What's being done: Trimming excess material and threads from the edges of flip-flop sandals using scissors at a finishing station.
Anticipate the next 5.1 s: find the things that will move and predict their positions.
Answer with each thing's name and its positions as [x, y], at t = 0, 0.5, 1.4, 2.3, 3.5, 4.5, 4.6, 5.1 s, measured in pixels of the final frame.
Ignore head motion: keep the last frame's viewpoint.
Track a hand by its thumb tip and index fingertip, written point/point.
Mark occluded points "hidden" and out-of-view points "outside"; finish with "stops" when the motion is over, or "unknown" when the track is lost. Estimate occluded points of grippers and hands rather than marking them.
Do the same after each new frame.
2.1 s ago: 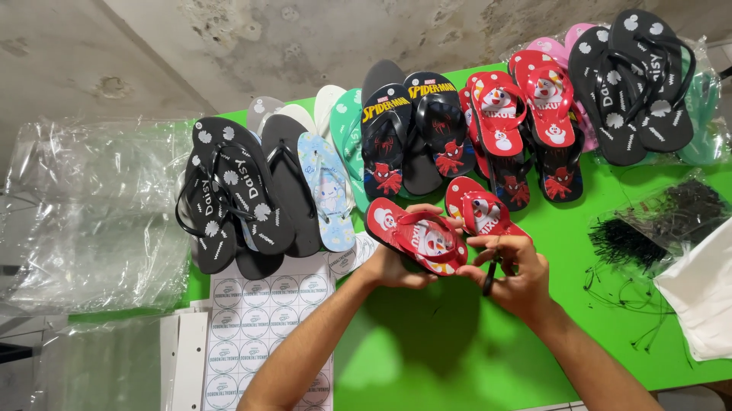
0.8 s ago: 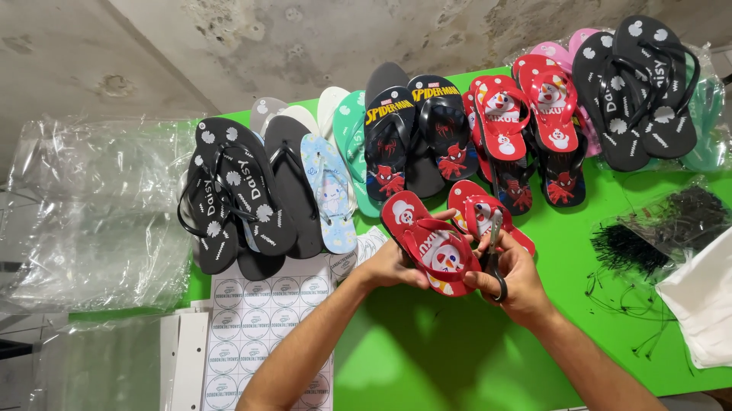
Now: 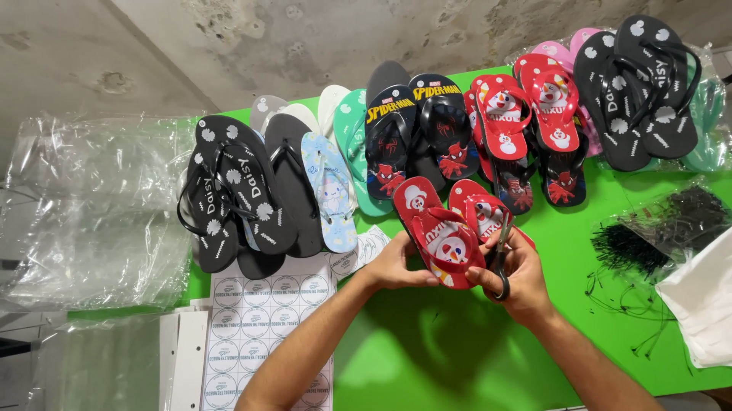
red Mixue snowman flip-flop: [438, 234] [436, 237] [411, 232] stops
small black-handled scissors: [501, 253] [499, 254] [478, 275] [470, 281] stops
left hand: [437, 283]/[447, 240] [432, 283]/[444, 225] [426, 275]/[432, 217] [429, 276]/[429, 225] [432, 273]/[430, 229] [435, 271]/[430, 226] stops
right hand: [471, 267]/[490, 245] [471, 271]/[489, 246] [463, 281]/[476, 263] [468, 276]/[466, 268] stops

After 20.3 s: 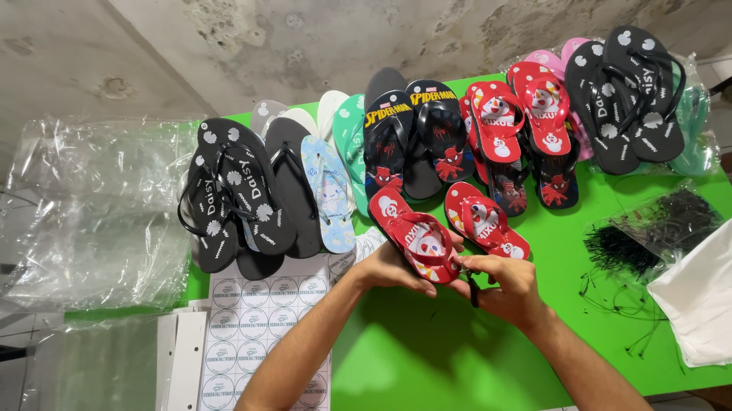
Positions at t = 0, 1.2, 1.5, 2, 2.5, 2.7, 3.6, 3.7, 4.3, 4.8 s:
left hand: [434, 297]/[455, 236] [415, 284]/[443, 215] [421, 291]/[439, 228] [425, 289]/[431, 232] stops
right hand: [451, 279]/[464, 266] [456, 284]/[458, 275] [456, 282]/[458, 273] [467, 276]/[459, 270] stops

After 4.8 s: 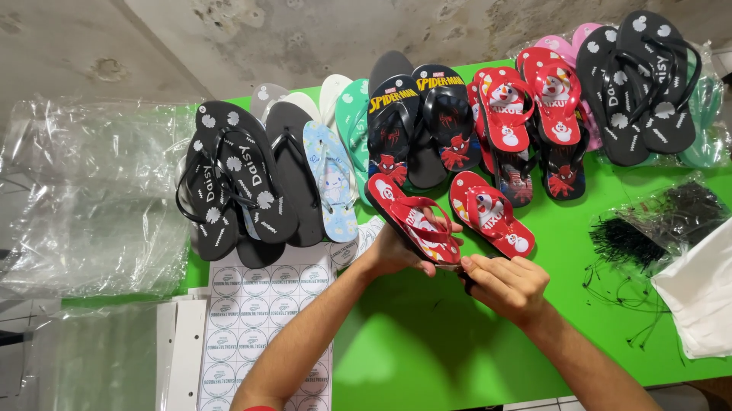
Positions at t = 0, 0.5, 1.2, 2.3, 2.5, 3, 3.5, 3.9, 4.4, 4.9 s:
red Mixue snowman flip-flop: [413, 221] [414, 224] [413, 224] [410, 214] [410, 211] [420, 220] [436, 257] [440, 251] [437, 255] [461, 267]
small black-handled scissors: [463, 274] [463, 275] [462, 277] [461, 291] [466, 294] [487, 269] [491, 269] [500, 267] [517, 264] [540, 228]
left hand: [433, 280]/[435, 226] [432, 285]/[437, 228] [434, 290]/[438, 231] [426, 264]/[439, 212] [403, 257]/[450, 199] [414, 240]/[460, 222] [415, 272]/[460, 249] [424, 246]/[456, 245] [415, 244]/[432, 246] [432, 232]/[447, 225]
right hand: [471, 271]/[463, 264] [469, 272]/[463, 266] [468, 273]/[461, 265] [464, 288]/[457, 281] [465, 289]/[461, 284] [467, 257]/[480, 254] [476, 252]/[483, 251] [480, 255]/[488, 252] [478, 264]/[496, 241] [504, 235]/[524, 218]

